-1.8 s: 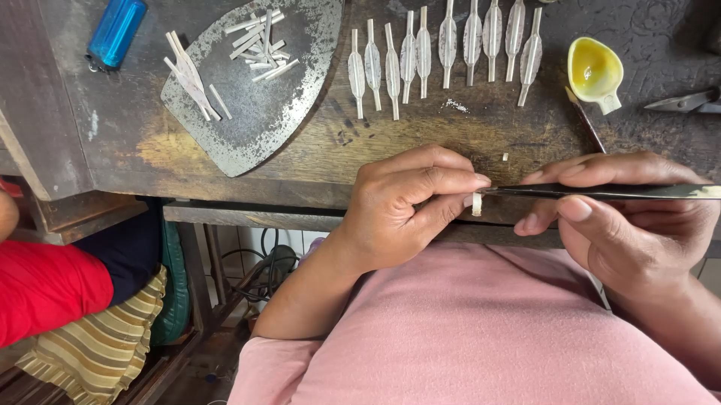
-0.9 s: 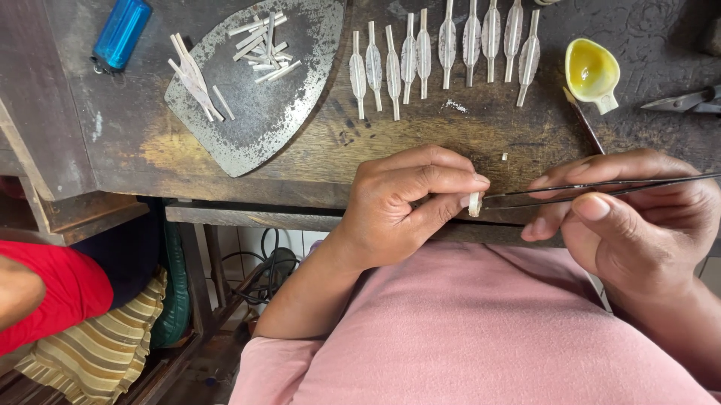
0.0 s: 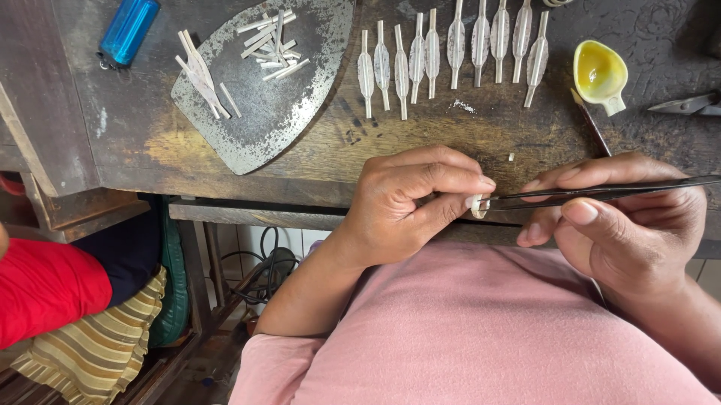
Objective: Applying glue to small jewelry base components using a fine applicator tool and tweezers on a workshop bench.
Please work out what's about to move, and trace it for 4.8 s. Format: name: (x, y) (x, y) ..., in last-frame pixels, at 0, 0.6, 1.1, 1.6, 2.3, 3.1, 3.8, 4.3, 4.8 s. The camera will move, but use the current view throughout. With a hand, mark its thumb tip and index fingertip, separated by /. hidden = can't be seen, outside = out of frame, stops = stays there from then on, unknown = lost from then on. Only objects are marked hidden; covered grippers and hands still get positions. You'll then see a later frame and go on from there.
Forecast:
silver filigree ring: (479, 207) (480, 207) (482, 203) (480, 205) (483, 191) (471, 160) (481, 165) stops
long metal tweezers: (611, 191) (615, 194) (616, 198) (615, 200) (675, 217) (671, 193) (618, 212) (617, 209) (624, 206)
left hand: (480, 193)/(492, 189) (481, 192)/(490, 190) (474, 184)/(487, 188) (471, 190)/(485, 190) (473, 181)/(484, 171) (489, 180)/(476, 174) (503, 173)/(489, 183) stops
right hand: (573, 214)/(562, 184) (579, 217)/(573, 181) (577, 219)/(572, 186) (580, 218)/(577, 188) (669, 235)/(649, 204) (642, 203)/(639, 179) (574, 198)/(593, 177) (572, 190)/(586, 171) (580, 193)/(590, 172)

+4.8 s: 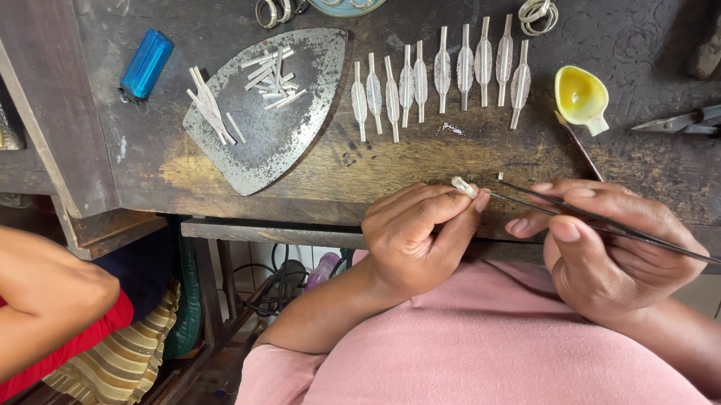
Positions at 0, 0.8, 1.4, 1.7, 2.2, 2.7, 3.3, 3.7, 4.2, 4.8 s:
silver filigree ring: (464, 187) (458, 165) (461, 170) (460, 170) (458, 172) (457, 172) (456, 169) (492, 150) (506, 153) (502, 151)
long metal tweezers: (606, 225) (628, 210) (609, 207) (595, 235) (611, 223) (605, 216) (629, 194) (650, 157) (628, 160) (654, 165)
tiny silver piece: (500, 175) (500, 175) (496, 169) (496, 168) (496, 168) (496, 166) (497, 171) (541, 183) (526, 188) hidden
left hand: (485, 195)/(472, 203) (457, 178)/(451, 167) (454, 180)/(451, 168) (456, 181)/(450, 170) (456, 181)/(451, 172) (455, 182)/(450, 174) (455, 182)/(450, 174) (505, 199)/(497, 161) (515, 199)/(508, 165) (507, 191)/(505, 163)
right hand: (563, 212)/(574, 192) (583, 193)/(567, 201) (564, 183)/(565, 181) (548, 204)/(563, 203) (564, 196)/(568, 190) (563, 185)/(555, 194) (577, 176)/(579, 173) (646, 151)/(625, 158) (620, 152)/(602, 165) (618, 167)/(595, 174)

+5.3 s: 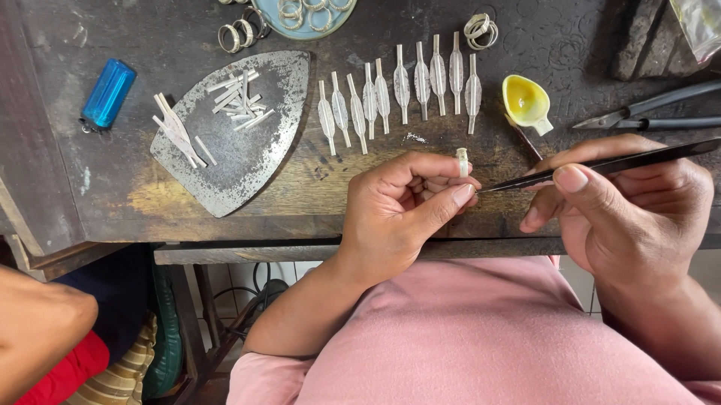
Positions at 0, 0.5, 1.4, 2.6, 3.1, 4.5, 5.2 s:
silver filigree ring: (462, 162) (457, 178) (457, 168) (456, 168) (454, 168) (455, 171) (455, 180)
long metal tweezers: (603, 166) (696, 97) (657, 93) (655, 92) (655, 90) (647, 101) (636, 117)
tiny silver piece: hidden hidden (532, 70) (530, 72) (530, 73) (518, 101) (518, 135)
left hand: (467, 195)/(466, 167) (462, 186)/(459, 191) (459, 178)/(456, 170) (457, 177)/(457, 168) (457, 176)/(454, 168) (454, 181)/(452, 169) (450, 180)/(449, 166)
right hand: (563, 169)/(552, 170) (645, 88)/(632, 102) (605, 78)/(610, 79) (606, 73)/(608, 81) (609, 71)/(609, 82) (602, 92)/(599, 100) (612, 115)/(609, 115)

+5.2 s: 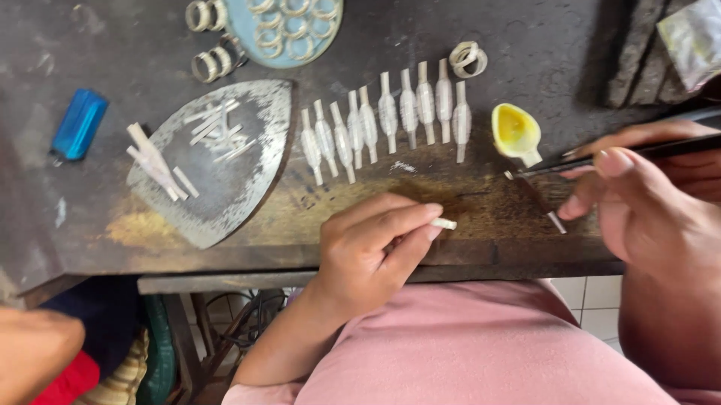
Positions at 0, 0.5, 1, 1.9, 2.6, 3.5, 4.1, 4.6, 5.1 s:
silver filigree ring: (444, 224) (416, 263) (416, 268) (420, 262) (421, 261) (422, 260) (420, 259) (420, 255) (425, 239)
long metal tweezers: (629, 155) (536, 245) (519, 238) (536, 241) (531, 243) (526, 248) (526, 252) (543, 259) (532, 258)
tiny silver piece: (508, 175) (438, 278) (421, 270) hidden hidden hidden hidden hidden hidden
left hand: (439, 223)/(438, 211) (417, 252)/(427, 250) (417, 256)/(426, 258) (418, 250)/(425, 249) (418, 248)/(424, 249) (416, 246)/(425, 248) (417, 247)/(425, 248) (414, 238)/(423, 240) (414, 239)/(419, 239)
right hand: (604, 152)/(601, 150) (523, 263)/(501, 235) (497, 257)/(473, 240) (513, 255)/(500, 226) (508, 256)/(498, 231) (503, 262)/(498, 238) (500, 263)/(496, 241) (529, 269)/(521, 247) (509, 264)/(503, 245)

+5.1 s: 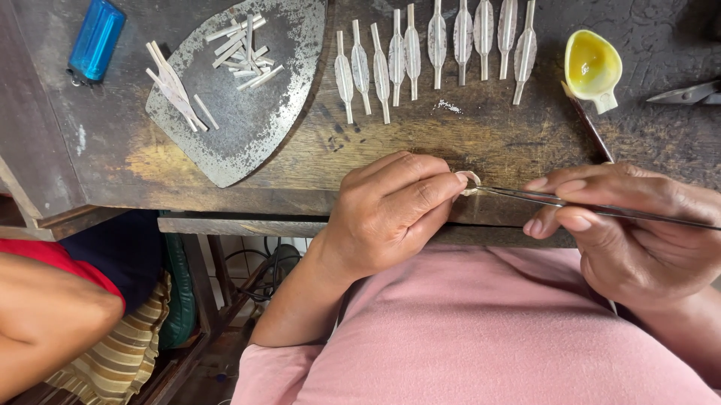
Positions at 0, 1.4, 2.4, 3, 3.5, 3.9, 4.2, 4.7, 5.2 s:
silver filigree ring: (469, 182) (463, 189) (464, 194) (471, 177) (472, 165) (473, 166) (474, 162) (473, 168) (471, 170)
long metal tweezers: (600, 209) (595, 212) (593, 212) (625, 193) (618, 194) (615, 195) (618, 197) (606, 196) (599, 200)
left hand: (455, 183)/(463, 181) (456, 181)/(460, 179) (454, 183)/(465, 177) (468, 188)/(460, 179) (483, 181)/(466, 180) (481, 182)/(467, 180) (467, 172)/(463, 165) (456, 170)/(460, 163) (456, 170)/(456, 164)
right hand: (571, 214)/(564, 194) (554, 208)/(551, 196) (554, 210)/(549, 198) (603, 205)/(590, 178) (586, 213)/(582, 182) (578, 213)/(578, 181) (592, 212)/(591, 186) (567, 209)/(570, 183) (561, 208)/(562, 188)

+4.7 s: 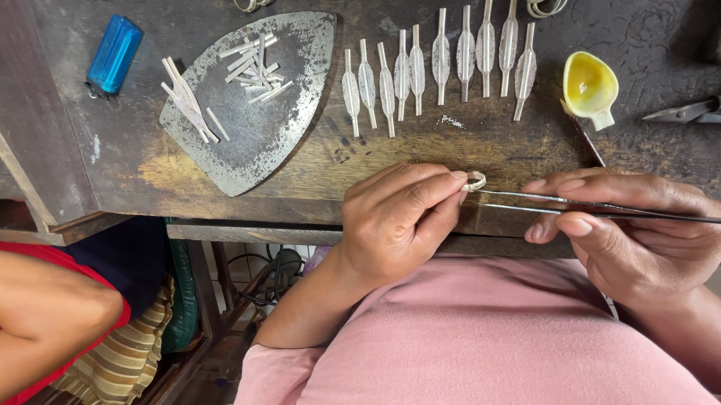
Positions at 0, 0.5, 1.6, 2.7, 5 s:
silver filigree ring: (474, 181) (472, 183) (472, 185) (472, 184) (454, 163)
long metal tweezers: (603, 209) (596, 213) (592, 212) (594, 212) (698, 153)
left hand: (458, 183)/(462, 177) (458, 182)/(458, 177) (460, 183)/(461, 181) (458, 184)/(462, 179) (452, 185)/(444, 168)
right hand: (565, 221)/(568, 196) (560, 220)/(560, 201) (557, 214)/(560, 201) (555, 214)/(556, 197) (691, 173)/(705, 188)

